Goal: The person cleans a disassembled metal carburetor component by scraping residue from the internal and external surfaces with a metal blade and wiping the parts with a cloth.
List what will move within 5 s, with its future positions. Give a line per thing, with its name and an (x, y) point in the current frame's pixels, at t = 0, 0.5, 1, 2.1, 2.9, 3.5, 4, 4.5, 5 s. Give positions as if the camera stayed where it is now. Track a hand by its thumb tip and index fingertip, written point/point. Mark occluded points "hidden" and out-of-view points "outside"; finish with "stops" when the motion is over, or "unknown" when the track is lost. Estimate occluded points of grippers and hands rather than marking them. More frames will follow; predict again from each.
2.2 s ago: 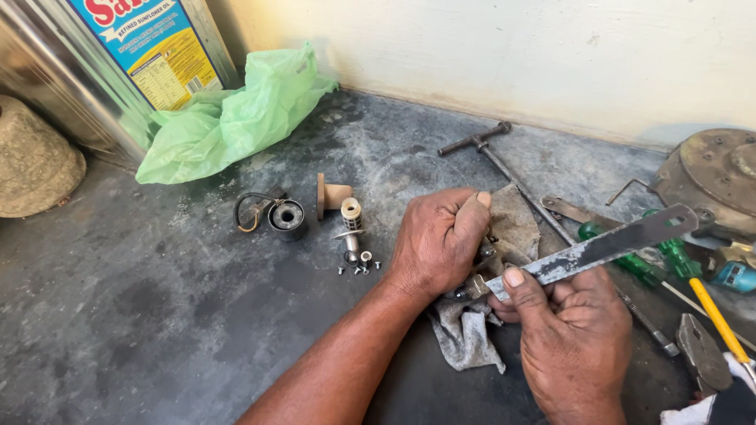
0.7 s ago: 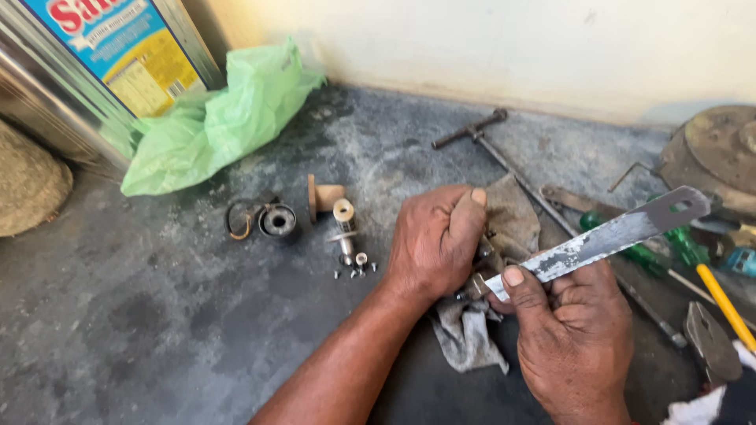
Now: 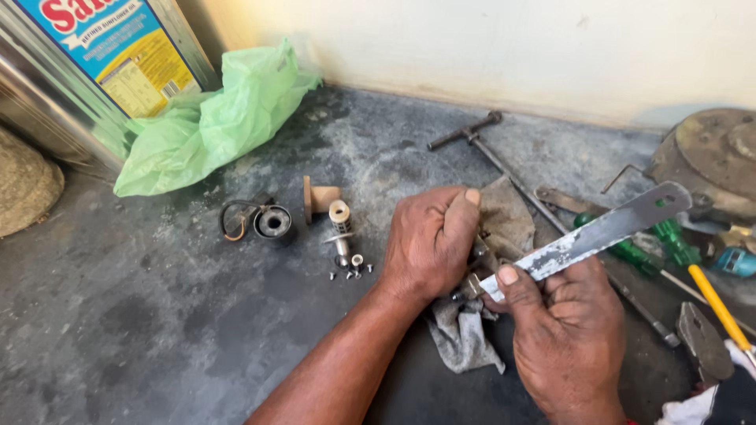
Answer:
flat metal hacksaw blade: (586, 242) (578, 238) (584, 253) (545, 309) (548, 301) (532, 261) (500, 293) (527, 324) (512, 334)
metal carburetor valve body: (476, 267) (479, 269) (455, 256) (436, 255) (455, 257) (441, 220) (439, 224) (450, 228) (449, 233)
left hand: (471, 194)/(460, 223) (479, 203)/(465, 228) (445, 190)/(461, 221) (417, 212)/(431, 193) (462, 245)/(446, 252) (425, 209)/(454, 187) (411, 204)/(455, 189) (441, 204)/(465, 190) (429, 193)/(463, 197)
right hand: (510, 276)/(527, 271) (504, 274)/(518, 273) (507, 289)/(511, 259) (515, 284)/(521, 249) (512, 268)/(508, 228) (490, 303)/(559, 210) (511, 379)/(516, 228) (516, 303)/(524, 250) (507, 307)/(505, 273)

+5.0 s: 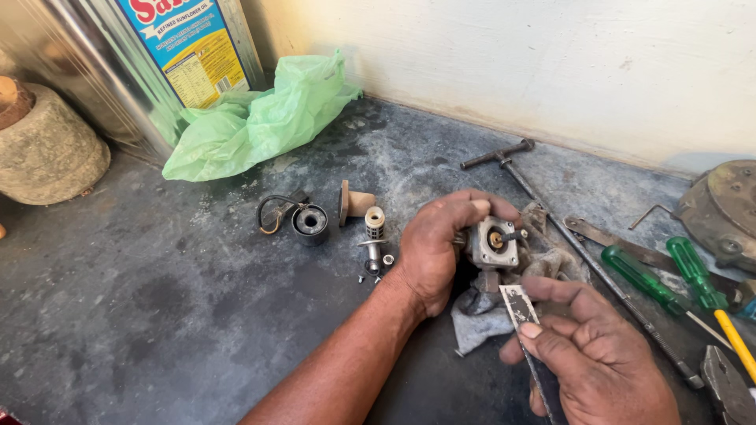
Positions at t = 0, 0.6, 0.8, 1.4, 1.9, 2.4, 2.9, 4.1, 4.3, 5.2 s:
flat metal hacksaw blade: (535, 357) (532, 360) (529, 357) (534, 357) (532, 356) (564, 349) (595, 355) (583, 359) (592, 356) (594, 360)
left hand: (476, 208)/(508, 215) (482, 184)/(515, 225) (481, 183)/(510, 226) (486, 181)/(517, 228) (485, 182)/(515, 225) (466, 169)/(508, 214) (471, 170)/(510, 218) stops
right hand: (533, 329)/(531, 296) (526, 334)/(528, 303) (521, 331)/(523, 298) (525, 325)/(524, 296) (526, 323)/(523, 294) (566, 306)/(550, 289) (550, 326)/(563, 315) (529, 301)/(528, 298) (530, 296)/(529, 295) (530, 294)/(525, 298)

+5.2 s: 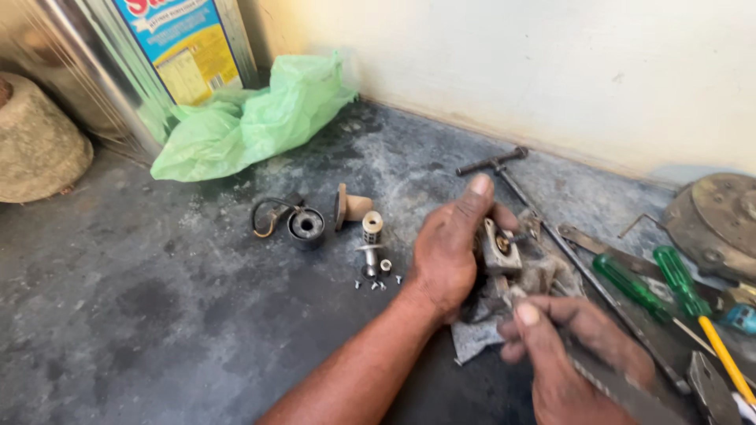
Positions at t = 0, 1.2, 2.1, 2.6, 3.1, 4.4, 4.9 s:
flat metal hacksaw blade: (591, 366) (613, 357) (605, 363) (607, 361) (592, 365) (582, 367) (571, 362)
left hand: (477, 180)/(511, 229) (477, 185)/(511, 230) (471, 183)/(507, 230) (478, 183)/(512, 230) (457, 181)/(503, 224) (469, 172)/(511, 226) (469, 176)/(511, 230)
right hand: (528, 300)/(522, 304) (532, 301)/(527, 302) (532, 298)/(527, 299) (531, 300)/(526, 301) (535, 327)/(540, 305) (527, 322)/(529, 311) (520, 314)/(519, 304)

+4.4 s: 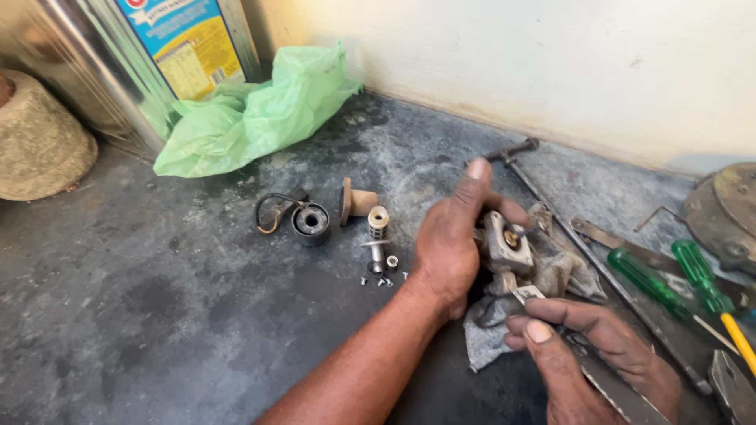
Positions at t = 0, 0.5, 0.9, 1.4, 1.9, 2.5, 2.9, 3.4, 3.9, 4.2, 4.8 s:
flat metal hacksaw blade: (593, 366) (582, 362) (593, 360) (644, 320) (627, 290) (654, 275) (636, 288) (627, 308) (615, 288) (625, 290) (630, 293)
metal carburetor valve body: (504, 248) (503, 252) (498, 250) (506, 256) (512, 262) (533, 256) (512, 261) (503, 257) (503, 264) (506, 261) (512, 258)
left hand: (474, 166)/(518, 221) (474, 170)/(517, 225) (461, 171)/(509, 222) (480, 169)/(529, 232) (479, 170)/(540, 237) (497, 199)/(553, 213) (448, 182)/(532, 226) (425, 186)/(509, 223) (432, 187)/(514, 227) (438, 187)/(517, 226) (442, 184)/(523, 227)
right hand: (535, 320)/(537, 308) (528, 312)/(526, 301) (536, 320)/(542, 301) (577, 295)/(566, 279) (548, 295)/(556, 273) (572, 288)/(579, 270) (543, 296)/(549, 282) (530, 304)/(539, 296) (520, 300)/(539, 283) (524, 296)/(544, 275) (518, 295)/(534, 283)

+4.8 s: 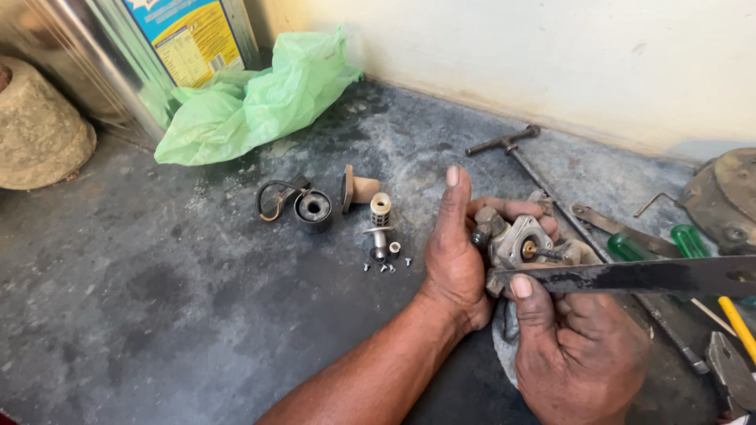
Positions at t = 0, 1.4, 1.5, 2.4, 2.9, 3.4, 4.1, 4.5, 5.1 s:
flat metal hacksaw blade: (632, 277) (608, 337) (566, 314) (607, 325) (619, 317) (606, 309) (607, 303) (610, 301) (617, 312)
metal carburetor valve body: (515, 246) (511, 248) (501, 247) (505, 240) (507, 235) (494, 233) (520, 234) stops
left hand: (445, 173)/(526, 215) (439, 175)/(525, 217) (425, 175)/(509, 212) (435, 168)/(517, 207) (436, 168)/(500, 215) (426, 168)/(487, 211) (441, 169)/(520, 203) (446, 174)/(525, 207) (439, 171)/(509, 207)
right hand: (521, 282)/(537, 269) (502, 292)/(510, 282) (497, 295)/(507, 284) (524, 279)/(530, 264) (520, 280)/(525, 266) (514, 278)/(515, 271) (548, 283)/(545, 277) (558, 283)/(557, 274) (557, 280)/(556, 269)

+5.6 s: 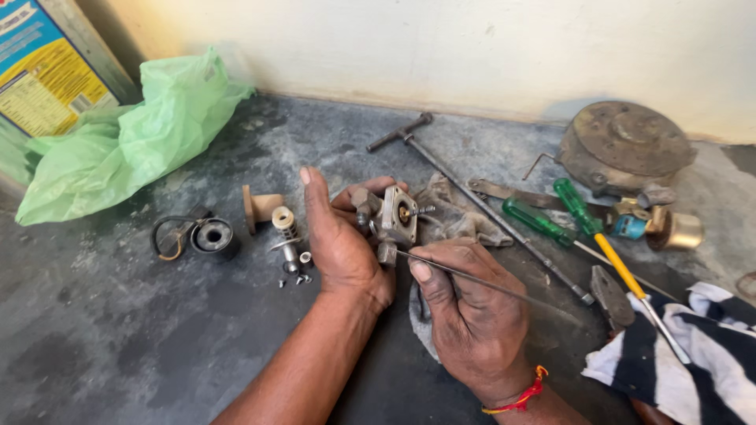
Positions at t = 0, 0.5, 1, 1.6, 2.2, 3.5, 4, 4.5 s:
flat metal hacksaw blade: (487, 284) (474, 274) (499, 238) (497, 240) (509, 245) (491, 252) (497, 249) (494, 241)
metal carburetor valve body: (391, 217) (393, 216) (396, 221) (397, 223) (397, 220) (403, 225) stops
left hand: (297, 173)/(382, 189) (303, 172)/(385, 186) (308, 175)/(391, 193) (308, 175)/(391, 194) (309, 171)/(391, 190) (316, 173)/(393, 200) (322, 174)/(393, 205) (316, 173)/(398, 196)
right hand: (419, 261)/(417, 250) (419, 260)/(416, 253) (426, 250)/(424, 249) (430, 248)/(428, 248) (428, 253)/(421, 253) stops

